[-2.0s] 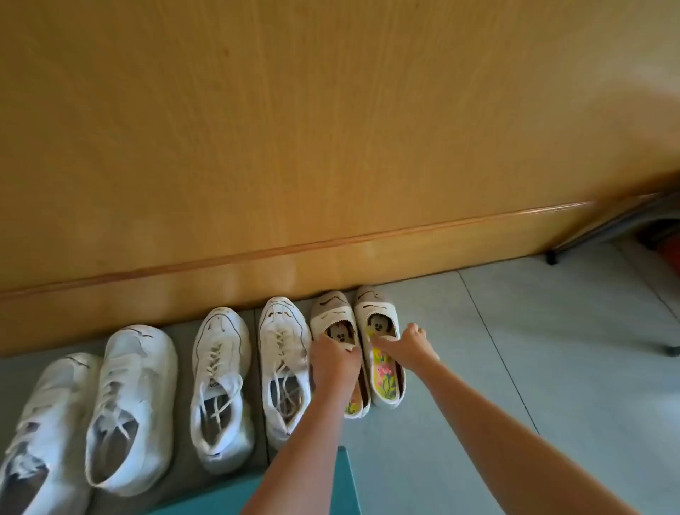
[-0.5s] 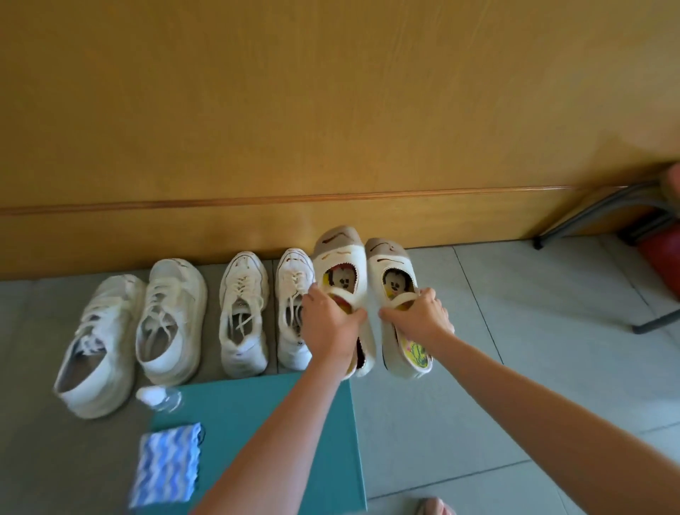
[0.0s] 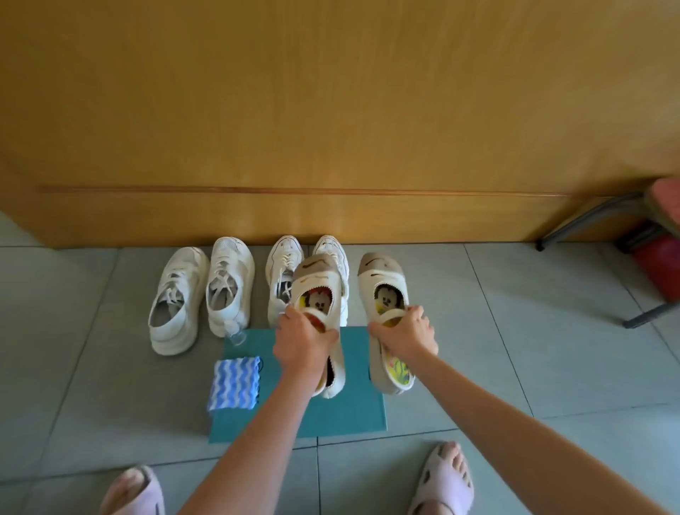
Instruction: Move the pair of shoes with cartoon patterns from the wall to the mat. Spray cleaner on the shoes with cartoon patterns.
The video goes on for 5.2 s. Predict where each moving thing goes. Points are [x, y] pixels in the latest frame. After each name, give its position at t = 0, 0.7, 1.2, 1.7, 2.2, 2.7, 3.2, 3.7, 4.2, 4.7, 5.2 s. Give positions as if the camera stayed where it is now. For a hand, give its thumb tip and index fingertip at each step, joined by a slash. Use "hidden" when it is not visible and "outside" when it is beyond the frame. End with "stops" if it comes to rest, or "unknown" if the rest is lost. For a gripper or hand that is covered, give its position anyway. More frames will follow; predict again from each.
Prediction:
cream cartoon-patterned strap shoe: [319, 319] [293, 379] [293, 387] stops
cream cartoon-patterned strap shoe: [387, 321] [349, 379] [341, 382] stops
small clear spray bottle: [235, 333] [235, 333] [235, 333] [235, 333] [232, 312] [345, 286] [368, 300] [371, 329] [360, 325] [359, 324] [379, 312]
left hand: [335, 328]/[291, 309] [310, 388]/[262, 367] [297, 365]/[267, 369] [226, 376]/[204, 374] [223, 369]/[215, 369] [238, 358]/[232, 349] [249, 346]/[248, 334] [239, 354]/[240, 344] [235, 353]/[237, 343] [232, 354]/[234, 343] [276, 302]/[281, 291]
right hand: [369, 324]/[407, 310] [330, 376]/[371, 365] [334, 353]/[365, 347] [231, 329]/[241, 294] [230, 312]/[227, 304] [353, 271]/[332, 274] [374, 286]/[354, 293] [345, 302]/[355, 331] [337, 304]/[352, 330] [334, 300]/[349, 331] [365, 287]/[363, 297]

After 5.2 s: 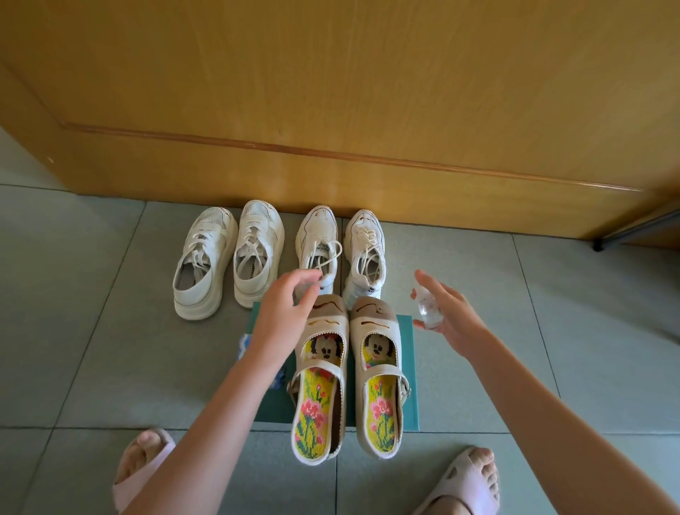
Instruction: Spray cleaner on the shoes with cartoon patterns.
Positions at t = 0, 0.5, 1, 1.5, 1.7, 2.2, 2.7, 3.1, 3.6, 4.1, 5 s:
small clear spray bottle: [427, 305] [425, 316] [401, 317] [407, 323] [409, 324] [409, 325] [416, 320] hidden hidden hidden hidden
left hand: [316, 282]/[322, 270] [283, 318]/[290, 308] [270, 326]/[279, 317] [269, 325]/[278, 316] [269, 326]/[277, 317] [270, 329]/[278, 318] [268, 326]/[275, 314] [266, 330]/[271, 320] [264, 332]/[270, 318] [263, 332]/[268, 318] [268, 323]/[274, 309]
right hand: [415, 276]/[407, 285] [413, 282]/[405, 314] [382, 296]/[392, 324] [391, 297]/[398, 320] [389, 299]/[392, 324] [397, 293]/[398, 326] [402, 290]/[409, 320] [396, 293]/[408, 322] [405, 292]/[414, 316] [394, 285]/[409, 311] [403, 288]/[406, 313]

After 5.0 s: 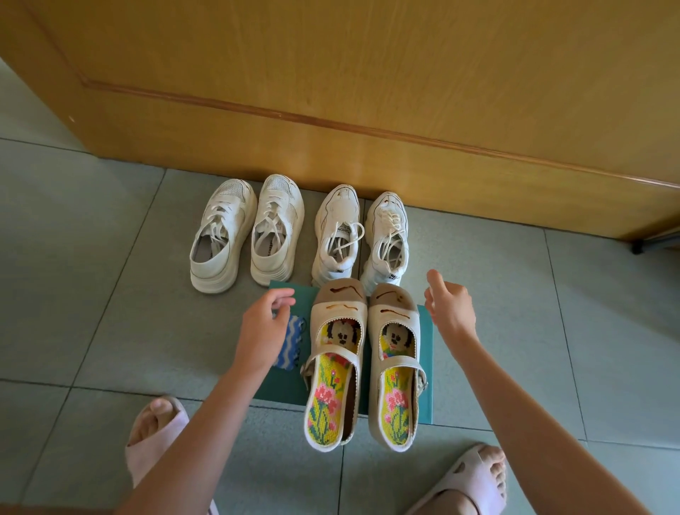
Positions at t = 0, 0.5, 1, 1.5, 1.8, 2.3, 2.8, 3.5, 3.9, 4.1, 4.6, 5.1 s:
small clear spray bottle: hidden hidden [435, 256] [373, 278] [363, 280] hidden hidden [362, 278] [321, 262] [278, 282] [279, 287] [279, 290]
blue and white wavy-striped rag: [289, 343] [289, 343] [289, 343] [289, 343] [289, 343] [289, 343] [289, 343] [289, 343] [289, 343] [282, 340] [276, 339] [277, 325]
left hand: [285, 303]/[292, 289] [281, 306]/[288, 294] [275, 303]/[284, 290] [272, 306]/[280, 294] [270, 305]/[278, 294] [267, 306]/[274, 294] [266, 308]/[273, 296] [266, 312]/[268, 298] [269, 330]/[254, 315] [264, 333]/[255, 327] [259, 333]/[253, 328] [273, 316]/[274, 305]
right hand: [428, 278]/[429, 305] [418, 286]/[428, 312] [421, 245]/[414, 243] [355, 266]/[363, 283] [339, 270]/[358, 282] [341, 274]/[362, 288] [334, 280]/[364, 294] [339, 266]/[361, 288] [298, 261]/[295, 258] [263, 286]/[262, 274] [264, 292]/[273, 277] [310, 294]/[302, 278]

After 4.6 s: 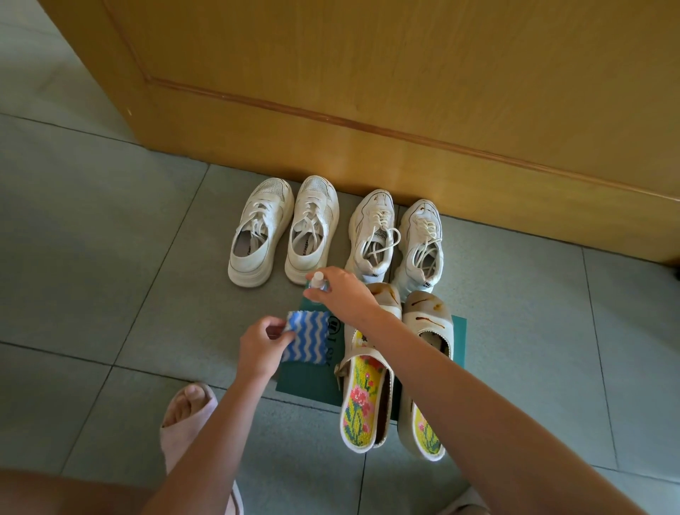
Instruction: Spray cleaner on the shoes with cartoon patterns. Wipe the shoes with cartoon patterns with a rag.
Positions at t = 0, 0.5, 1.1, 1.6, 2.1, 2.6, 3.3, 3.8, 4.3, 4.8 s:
blue and white wavy-striped rag: [307, 337] [315, 324] [401, 309] [406, 303] [404, 313] [415, 309] [461, 291] [432, 295] [442, 329] [457, 308]
left hand: [295, 330]/[288, 324] [317, 315]/[317, 304] [385, 298]/[383, 292] [396, 292]/[396, 287] [402, 294]/[404, 293] [415, 304]/[413, 294] [459, 371]/[421, 329] [466, 427]/[415, 354] [455, 417]/[413, 348] [451, 387]/[407, 332]
right hand: [304, 290]/[312, 276] [354, 296]/[346, 280] [417, 298]/[423, 296] [426, 289]/[435, 262] [417, 303]/[407, 303] [419, 300]/[426, 293] [458, 290]/[465, 276] [434, 296]/[432, 289] [445, 329]/[442, 320] [461, 303]/[459, 292]

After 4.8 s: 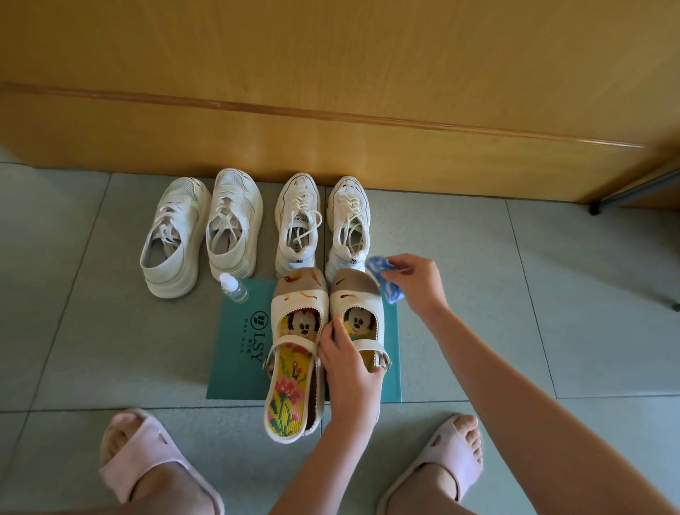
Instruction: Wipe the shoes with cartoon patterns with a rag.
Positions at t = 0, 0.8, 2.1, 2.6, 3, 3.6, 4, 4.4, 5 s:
blue and white wavy-striped rag: [385, 278] [402, 310] [370, 267] [339, 297] [391, 292] [382, 314] [380, 284] [381, 318] [353, 272]
left hand: [382, 357]/[331, 312] [380, 339]/[335, 314] [373, 339]/[334, 314] stops
right hand: [384, 273]/[382, 263] [397, 306]/[394, 295] [367, 260]/[364, 249] [344, 287]/[334, 284] [389, 285]/[381, 282] [384, 307]/[376, 297] [389, 278]/[381, 264] [386, 313]/[379, 300] [361, 271]/[353, 262]

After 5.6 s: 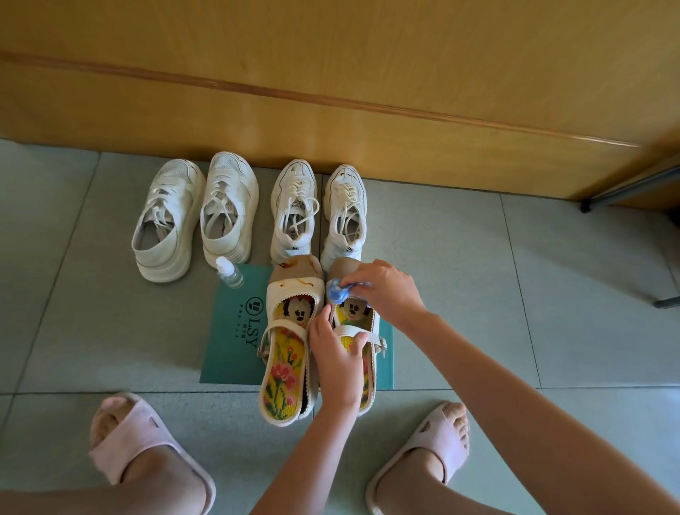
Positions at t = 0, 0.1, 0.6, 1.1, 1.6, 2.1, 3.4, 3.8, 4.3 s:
blue and white wavy-striped rag: [338, 291] [351, 296] [353, 254] [331, 280] [370, 295] [372, 286] [398, 305] [393, 318] [381, 277]
right hand: [348, 285]/[339, 280] [358, 291]/[347, 287] [359, 250]/[351, 244] [340, 277]/[327, 273] [374, 285]/[363, 287] [377, 278]/[371, 269] [406, 302]/[401, 290] [401, 316]/[398, 301] [394, 276]/[389, 256]

